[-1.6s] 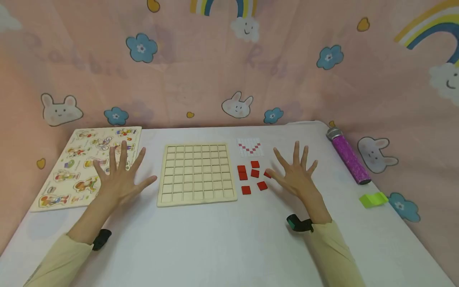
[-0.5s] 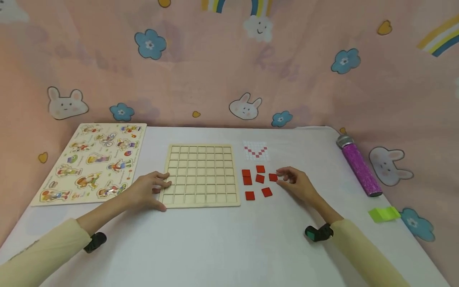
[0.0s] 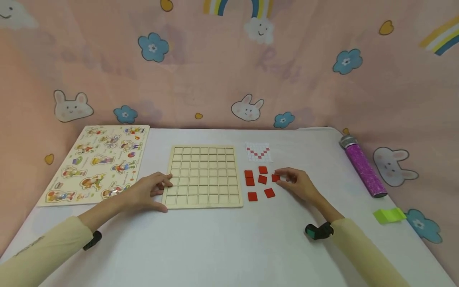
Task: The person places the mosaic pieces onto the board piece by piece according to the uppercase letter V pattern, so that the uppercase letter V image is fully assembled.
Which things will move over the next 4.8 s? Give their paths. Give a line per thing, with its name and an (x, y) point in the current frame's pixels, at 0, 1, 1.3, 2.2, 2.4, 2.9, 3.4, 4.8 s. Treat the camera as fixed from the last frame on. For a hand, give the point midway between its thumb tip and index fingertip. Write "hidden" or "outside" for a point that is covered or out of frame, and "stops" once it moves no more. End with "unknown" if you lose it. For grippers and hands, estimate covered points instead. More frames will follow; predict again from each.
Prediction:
red square mosaic tile: (275, 178) (270, 184) (264, 185) (240, 186) (232, 186) (216, 188) (209, 189) (203, 189)
right hand: (281, 176) (278, 183) (272, 184) (248, 183) (240, 183) (225, 185) (217, 187) (216, 186)

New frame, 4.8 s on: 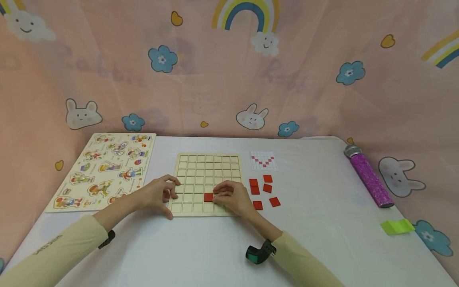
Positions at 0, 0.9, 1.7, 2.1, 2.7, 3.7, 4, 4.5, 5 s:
red square mosaic tile: (275, 202) (275, 202) (275, 202) (276, 200) (266, 198) (243, 191) (237, 189) (227, 186) (219, 186)
right hand: (221, 194) (260, 192) (282, 199) (284, 196) (275, 196) (253, 188) (246, 187) (235, 183) (228, 184)

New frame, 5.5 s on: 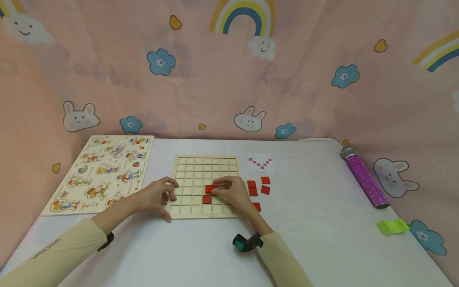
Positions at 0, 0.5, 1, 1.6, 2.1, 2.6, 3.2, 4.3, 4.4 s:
red square mosaic tile: (210, 189) (204, 190) (198, 190) stops
red square mosaic tile: (265, 190) (265, 190) (265, 190) (265, 190) (265, 190) (265, 190) (266, 191) (252, 187) (247, 187)
right hand: (219, 186) (212, 187) (207, 187) (213, 184) (264, 187) (273, 189) (276, 189) (261, 185) (257, 185)

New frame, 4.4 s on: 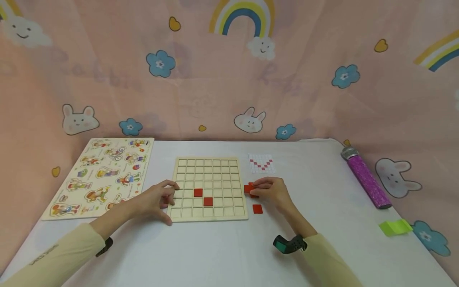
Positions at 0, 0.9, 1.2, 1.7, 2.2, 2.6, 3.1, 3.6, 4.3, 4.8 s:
red square mosaic tile: (248, 189) (218, 187) (208, 184) (197, 184) (194, 184) (190, 184) stops
right hand: (259, 186) (227, 184) (218, 183) (207, 182) (203, 181) (200, 181) (204, 179) (239, 177) (276, 180) (276, 178)

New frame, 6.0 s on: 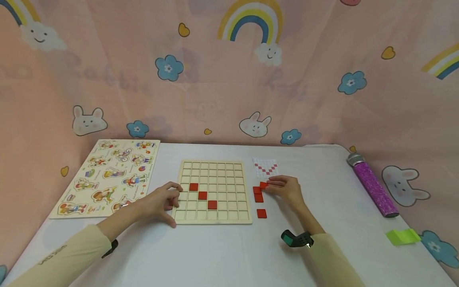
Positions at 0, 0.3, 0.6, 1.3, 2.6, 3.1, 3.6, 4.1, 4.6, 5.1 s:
red square mosaic tile: (264, 185) (257, 184) (250, 183) (230, 181) (200, 178) (190, 179) (186, 179) stops
right hand: (274, 182) (268, 180) (260, 178) (240, 177) (210, 174) (198, 175) (196, 174) (199, 173) (240, 175) (273, 192)

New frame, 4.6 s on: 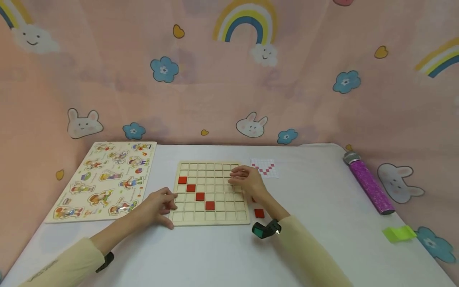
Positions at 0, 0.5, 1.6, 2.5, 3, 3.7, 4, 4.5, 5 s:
red square mosaic tile: (259, 213) (259, 213) (259, 212) (261, 209) (262, 209) (259, 200) (253, 198) (238, 194) (227, 196)
right hand: (237, 175) (270, 191) (268, 209) (270, 204) (270, 207) (269, 199) (263, 197) (247, 194) (236, 194)

